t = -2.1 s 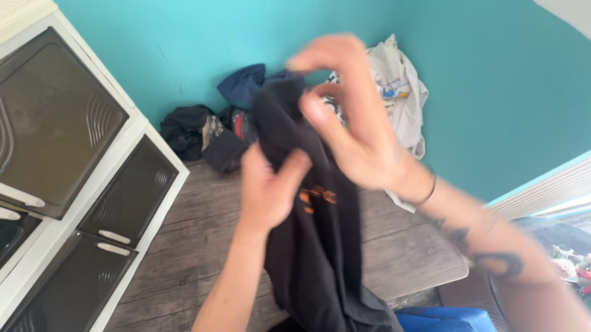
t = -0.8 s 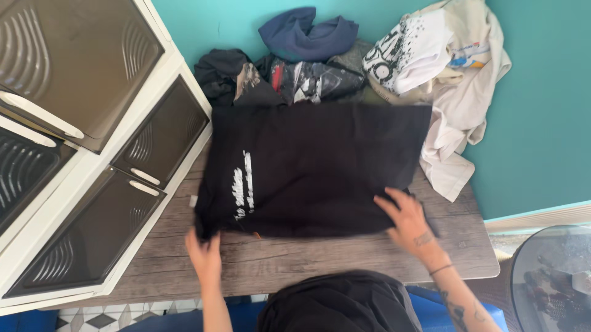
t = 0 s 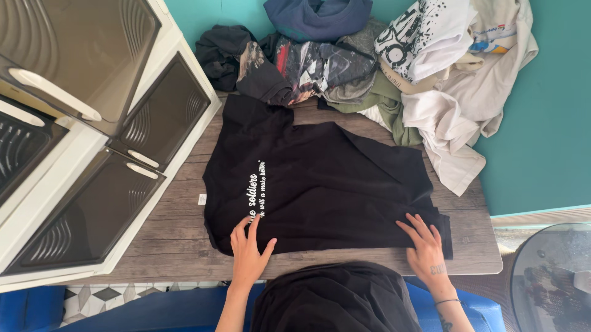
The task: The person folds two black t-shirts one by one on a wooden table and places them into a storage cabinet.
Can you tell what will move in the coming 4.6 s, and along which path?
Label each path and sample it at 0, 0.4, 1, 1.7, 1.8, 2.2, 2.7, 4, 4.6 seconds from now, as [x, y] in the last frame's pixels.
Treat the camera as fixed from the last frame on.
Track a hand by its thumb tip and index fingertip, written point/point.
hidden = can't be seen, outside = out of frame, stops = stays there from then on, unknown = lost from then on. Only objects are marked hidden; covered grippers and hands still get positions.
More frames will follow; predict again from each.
black t-shirt with white lettering: [323, 189] [320, 194] [321, 197] [321, 193] [319, 193] [318, 197] [317, 192] [319, 194] [308, 189]
left hand: [275, 241]/[259, 217] [278, 256]/[261, 226] [245, 257]/[255, 235] [229, 230]/[227, 230] [227, 228]/[224, 225] [226, 221]/[227, 219] [217, 218]/[218, 222] [233, 221]/[223, 216] [229, 235]/[214, 222]
right hand: [414, 248]/[398, 220] [443, 238]/[431, 221] [435, 200]/[424, 183] [368, 193]/[371, 178] [396, 205]/[402, 189] [410, 226]/[414, 216] [413, 211]/[428, 202] [326, 157]/[330, 130] [331, 50]/[332, 47]

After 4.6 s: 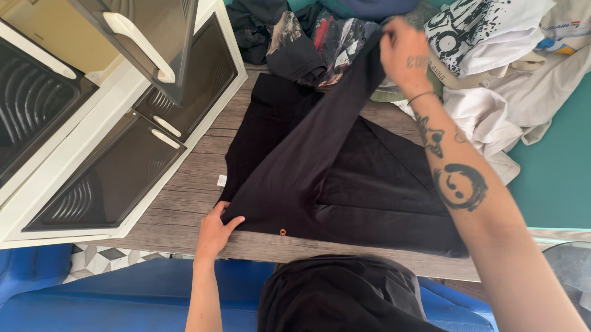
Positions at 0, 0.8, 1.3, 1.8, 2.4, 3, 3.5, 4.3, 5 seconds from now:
black t-shirt with white lettering: [334, 183] [326, 177] [324, 176] [327, 177] [325, 179] [338, 181] [347, 180] [341, 185] [340, 183]
left hand: [245, 216]/[230, 201] [226, 221]/[217, 217] [223, 205]/[218, 206] [230, 199]/[217, 209] [244, 218]/[239, 215] [233, 217]/[232, 209] [227, 217]/[223, 212] [223, 224]/[224, 217] [225, 222]/[223, 215]
right hand: [386, 36]/[386, 34] outside outside [341, 6]/outside [345, 23]/[345, 15] [500, 236]/[484, 216] [535, 197]/[526, 189] [473, 242]/[467, 226] [460, 250]/[460, 237]

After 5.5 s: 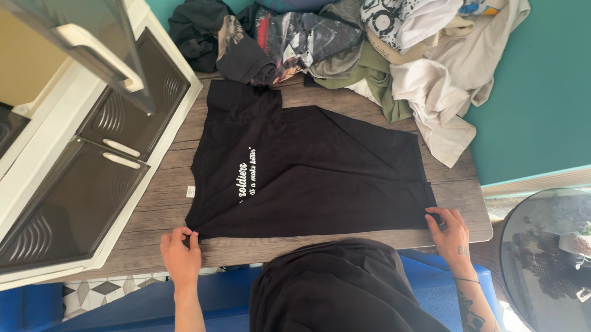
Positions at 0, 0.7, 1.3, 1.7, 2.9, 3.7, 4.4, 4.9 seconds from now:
black t-shirt with white lettering: [310, 173] [308, 174] [313, 189] [314, 185] [314, 197] [311, 199] [303, 194] [304, 190]
left hand: [195, 235]/[190, 234] [272, 221]/[263, 195] [251, 169]/[236, 145] [224, 116]/[209, 101] [215, 181]/[207, 176] [209, 180]/[196, 167] [211, 181]/[207, 178] [197, 182]/[205, 178]
right hand: [427, 217]/[428, 209] [357, 210]/[362, 184] [375, 179]/[389, 156] [396, 142]/[398, 138] [416, 165]/[411, 160] [335, 151]/[340, 145] [269, 100]/[258, 92] [335, 236]/[310, 226]

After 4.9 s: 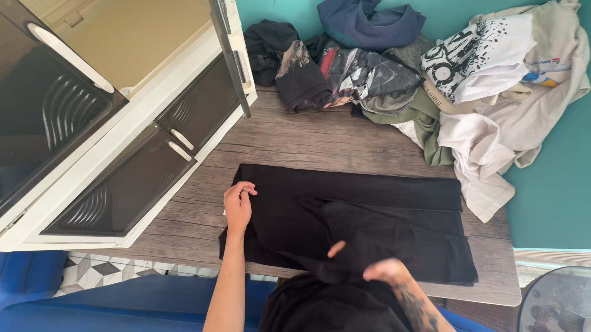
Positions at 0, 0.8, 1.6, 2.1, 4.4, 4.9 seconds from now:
left hand: [244, 188]/[252, 186] [222, 187]/[230, 178] [247, 196]/[250, 186] [244, 197]/[249, 186] [247, 167]/[242, 159] [246, 166]/[240, 160]
right hand: [371, 273]/[345, 256] [387, 289]/[389, 280] [393, 294]/[391, 277] outside unknown

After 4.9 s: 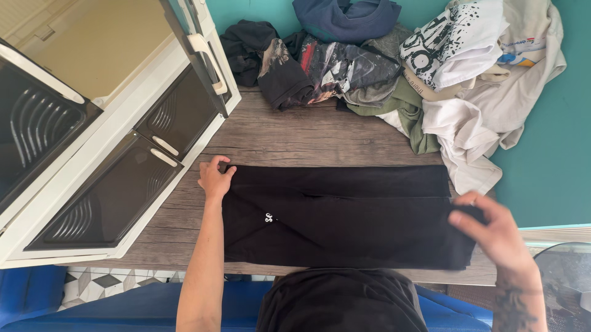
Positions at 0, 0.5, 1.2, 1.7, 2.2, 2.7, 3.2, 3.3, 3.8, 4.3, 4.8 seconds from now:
black t-shirt with white lettering: [342, 217] [344, 214] [346, 217] [355, 208] [351, 201] [339, 193] [346, 207] stops
left hand: [234, 168]/[228, 162] [238, 173]/[236, 172] [241, 171]/[234, 174] [260, 181]/[254, 167] [312, 195]/[305, 168] [309, 197]/[297, 168] [309, 197]/[295, 168] [309, 196]/[295, 168] [338, 230]/[337, 205] [342, 228]/[335, 202] [352, 230]/[345, 202]
right hand: [446, 221]/[447, 211] [440, 190]/[443, 184] [436, 179]/[449, 178] [436, 181]/[446, 173] [307, 198]/[312, 174] [350, 185]/[356, 163] [410, 174]/[410, 156] [413, 174]/[413, 156] [338, 235]/[344, 206] [411, 220]/[423, 198] [456, 223]/[476, 212]

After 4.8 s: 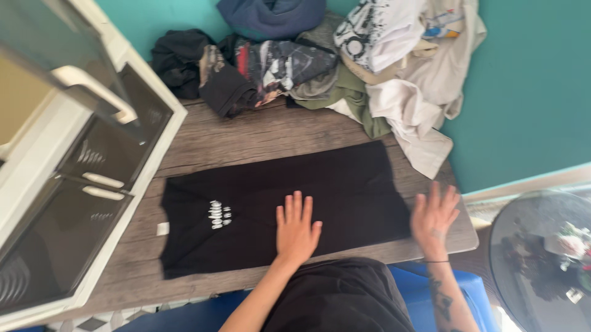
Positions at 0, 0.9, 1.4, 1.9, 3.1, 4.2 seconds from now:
black t-shirt with white lettering: [283, 208] [283, 208] [283, 208] [283, 208] [283, 208] [336, 207]
left hand: [320, 224]/[308, 197] [224, 241]/[202, 218] [221, 213]/[199, 193] [212, 180]/[198, 164] [307, 227]/[300, 202] [386, 173]/[379, 165]
right hand: [416, 196]/[433, 182] [326, 201]/[330, 177] [326, 202]/[329, 177] [326, 202]/[330, 177] [351, 179]/[354, 156] [412, 216]/[425, 215]

